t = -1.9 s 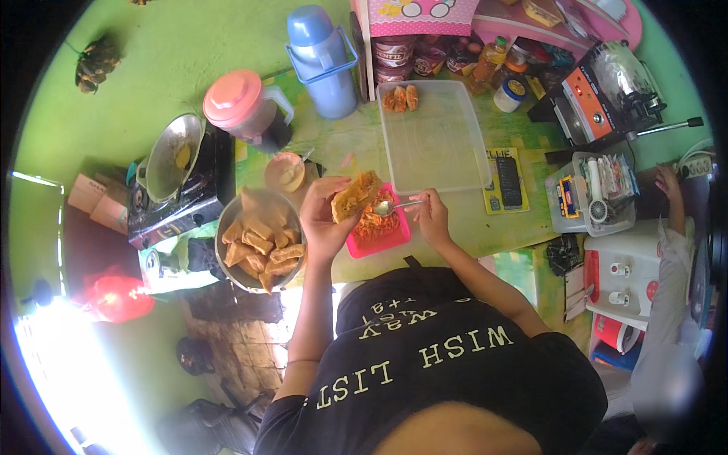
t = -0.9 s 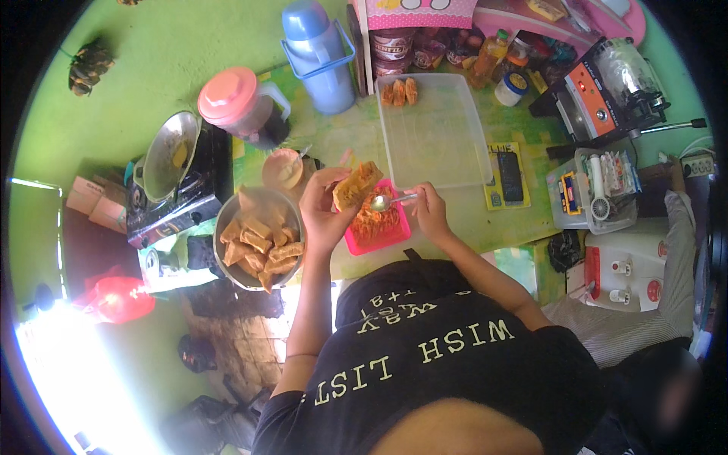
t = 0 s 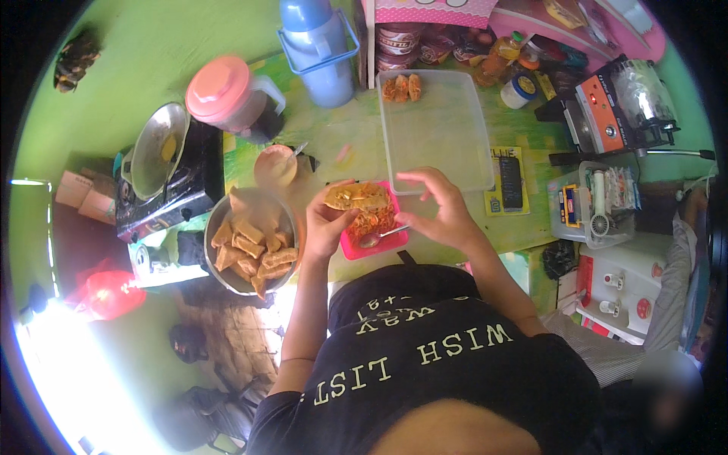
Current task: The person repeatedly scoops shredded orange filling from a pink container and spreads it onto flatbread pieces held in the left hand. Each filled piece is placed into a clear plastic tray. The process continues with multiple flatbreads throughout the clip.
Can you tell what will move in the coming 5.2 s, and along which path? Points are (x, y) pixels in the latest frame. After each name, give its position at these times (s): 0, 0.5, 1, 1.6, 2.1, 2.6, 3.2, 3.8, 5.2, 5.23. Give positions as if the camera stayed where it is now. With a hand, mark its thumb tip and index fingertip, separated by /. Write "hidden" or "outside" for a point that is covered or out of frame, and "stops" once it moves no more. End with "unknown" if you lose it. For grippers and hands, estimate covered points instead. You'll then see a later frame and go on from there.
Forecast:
stuffed fried flatbread piece: (356, 197) (394, 163) (422, 124) (429, 91) stops
golden fried flatbread piece: (238, 201) (238, 201) (238, 201) (238, 201) (238, 201) (238, 201) (238, 201) (240, 199) (253, 249) (255, 247)
left hand: (358, 211)/(350, 181) (390, 178)/(376, 138) (380, 183)/(363, 153) (351, 231)/(336, 208) (342, 235)/(331, 213) (345, 234)/(338, 220) (302, 232)/(295, 221) (220, 265)/(210, 251) (253, 263)/(260, 249) (256, 261)/(262, 247)
right hand: (403, 211)/(404, 175) (403, 182)/(402, 136) (422, 137)/(430, 124) (424, 99)/(435, 92) (424, 103)/(435, 97) (432, 105)/(444, 95) (350, 184)/(346, 177) (247, 204)/(238, 184) (259, 268)/(262, 246) (262, 266)/(265, 244)

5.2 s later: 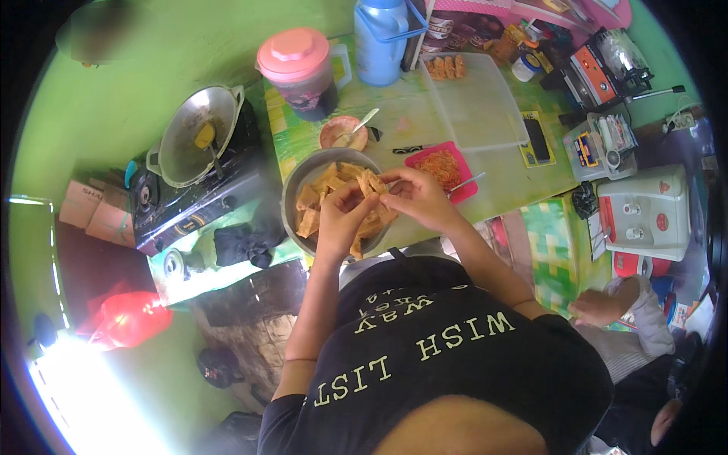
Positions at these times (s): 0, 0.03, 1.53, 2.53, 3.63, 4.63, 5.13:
golden fried flatbread piece: (371, 184) (374, 182) (444, 171) (417, 166) stops
metal spoon: (464, 184) (464, 184) (464, 184) (468, 161) (466, 168) (468, 154) (464, 159)
left hand: (375, 197)/(375, 186) (378, 195)/(377, 184) (443, 168)/(440, 166) (416, 161)/(413, 161) (418, 164)/(417, 164) (420, 159)/(418, 161) (418, 158)/(417, 162)
right hand: (383, 200)/(378, 182) (386, 198)/(382, 179) (470, 162)/(470, 153) (475, 158)/(468, 159) (479, 159)/(469, 164) (477, 151)/(470, 152) (470, 154)/(463, 156)

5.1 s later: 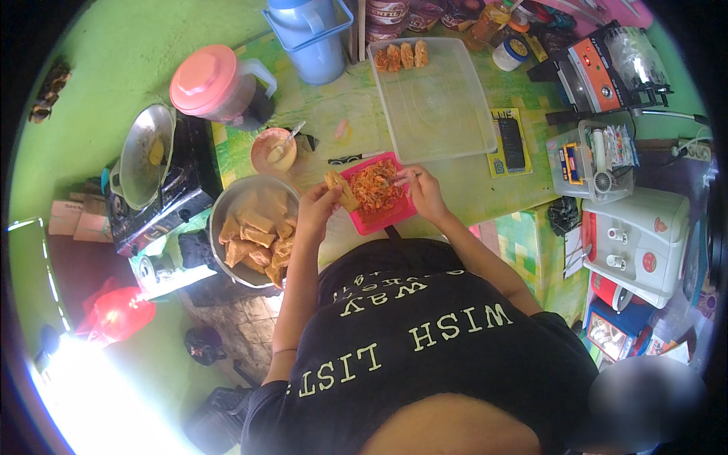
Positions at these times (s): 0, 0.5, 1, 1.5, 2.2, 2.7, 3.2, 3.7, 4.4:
golden fried flatbread piece: (341, 191) (342, 192) (343, 192) (346, 191) (348, 193) (349, 193) (353, 192) (358, 192) (359, 193)
metal spoon: (404, 179) (411, 177) (414, 174) (414, 174) (414, 174) (413, 173) (414, 170) (413, 167) (410, 172)
left hand: (338, 186)/(342, 188) (338, 186)/(342, 188) (341, 188)/(344, 190) (343, 188)/(347, 189) (344, 188)/(348, 189) (346, 187)/(350, 191) (351, 190)/(352, 190) stops
right hand: (411, 172)/(404, 173) (429, 167)/(419, 170) (434, 164)/(424, 167) unknown

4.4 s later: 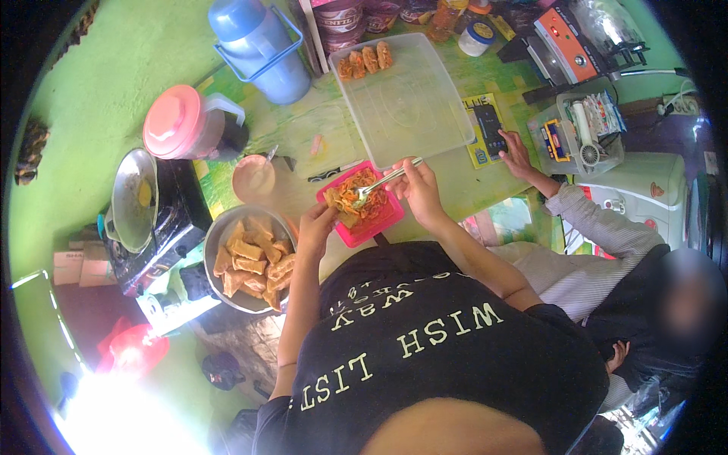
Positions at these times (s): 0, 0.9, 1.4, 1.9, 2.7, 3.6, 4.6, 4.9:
golden fried flatbread piece: (341, 207) (340, 206) (340, 207) (342, 207) (334, 204) (327, 205) (316, 229) (318, 240)
metal spoon: (384, 181) (384, 179) (384, 179) (385, 180) (394, 168) (391, 176) (368, 200) (365, 212)
left hand: (333, 207)/(338, 203) (334, 205)/(339, 204) (333, 206)/(338, 203) (337, 206)/(341, 202) (329, 203)/(333, 201) (323, 205)/(327, 202) (309, 229)/(317, 225) (312, 240)/(320, 239)
right hand: (409, 161)/(397, 168) (410, 158)/(397, 166) (408, 158)/(397, 166) (402, 163)/(391, 171) (420, 153)/(408, 157) (402, 168)/(393, 173) (380, 210)/(370, 203) (377, 219)/(369, 212)

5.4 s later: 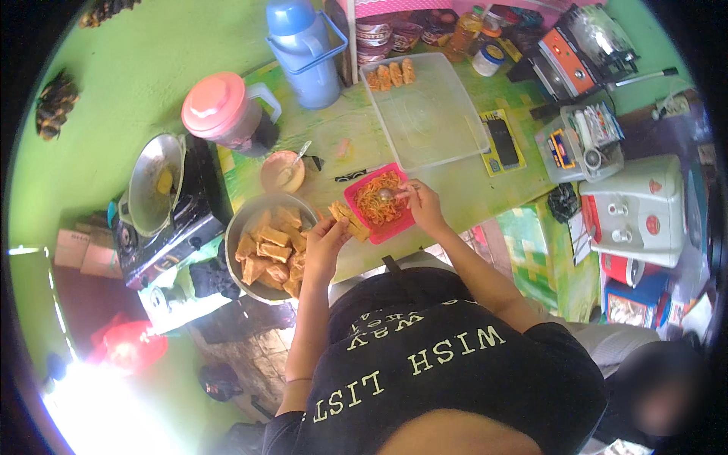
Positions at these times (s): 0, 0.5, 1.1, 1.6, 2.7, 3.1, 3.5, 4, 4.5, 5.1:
golden fried flatbread piece: (349, 221) (354, 218) (348, 225) (345, 224) (350, 217) (352, 215) (354, 214) (357, 211) (359, 207) (378, 203)
metal spoon: (400, 192) (410, 179) (391, 203) (389, 204) (412, 178) (414, 178) (411, 178) (413, 171) (410, 179) (413, 184)
left hand: (343, 220)/(350, 220) (350, 220)/(355, 218) (347, 226)/(350, 226) (343, 226)/(346, 225) (346, 217)/(350, 216) (348, 213)/(352, 214) (351, 215)/(355, 214) (354, 210)/(356, 208) (356, 205)/(358, 203) (374, 204)/(377, 202)
right hand: (409, 188)/(404, 187) (417, 184)/(409, 180) (394, 205)/(390, 203) (399, 188)/(392, 198) (425, 165)/(418, 171) (426, 166)/(418, 172) (428, 164)/(420, 169) (432, 156)/(423, 161) (424, 174)/(418, 177) (475, 164)/(478, 165)

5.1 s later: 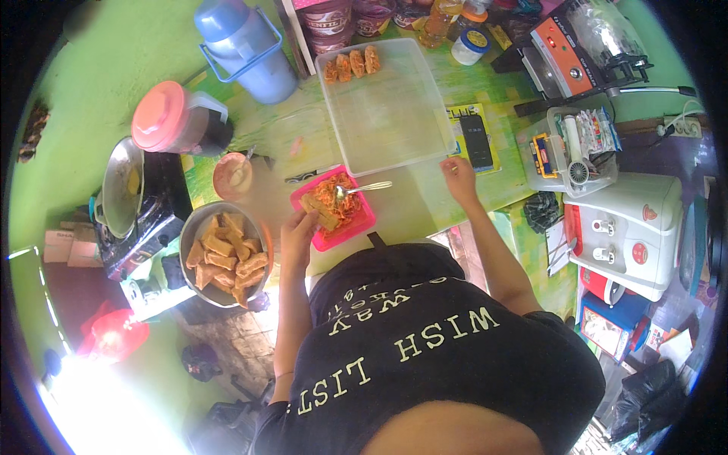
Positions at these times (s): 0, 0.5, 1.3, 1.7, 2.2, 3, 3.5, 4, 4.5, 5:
golden fried flatbread piece: (320, 212) (322, 216) (325, 231) (313, 230) (288, 246) (304, 209) (298, 212) (304, 203) (300, 206) (280, 207)
metal spoon: (362, 189) (362, 189) (358, 196) (360, 196) (358, 195) (369, 176) (364, 173) (344, 182) (350, 180) (361, 182)
left hand: (314, 213)/(319, 210) (318, 218)/(322, 212) (320, 234)/(324, 229) (308, 236)/(312, 229) (286, 253)/(289, 244) (301, 213)/(304, 205) (295, 215)/(298, 207) (298, 207)/(303, 197) (295, 211)/(298, 202) (275, 212)/(280, 205)
right hand: (440, 165)/(444, 165) (399, 182)/(402, 174) (376, 193)/(380, 196) (386, 186)/(389, 184) (376, 194)/(382, 192) (392, 162)/(388, 174) (393, 149)/(390, 167) (392, 159)/(382, 178) (391, 157)/(385, 178) (375, 170)/(376, 181)

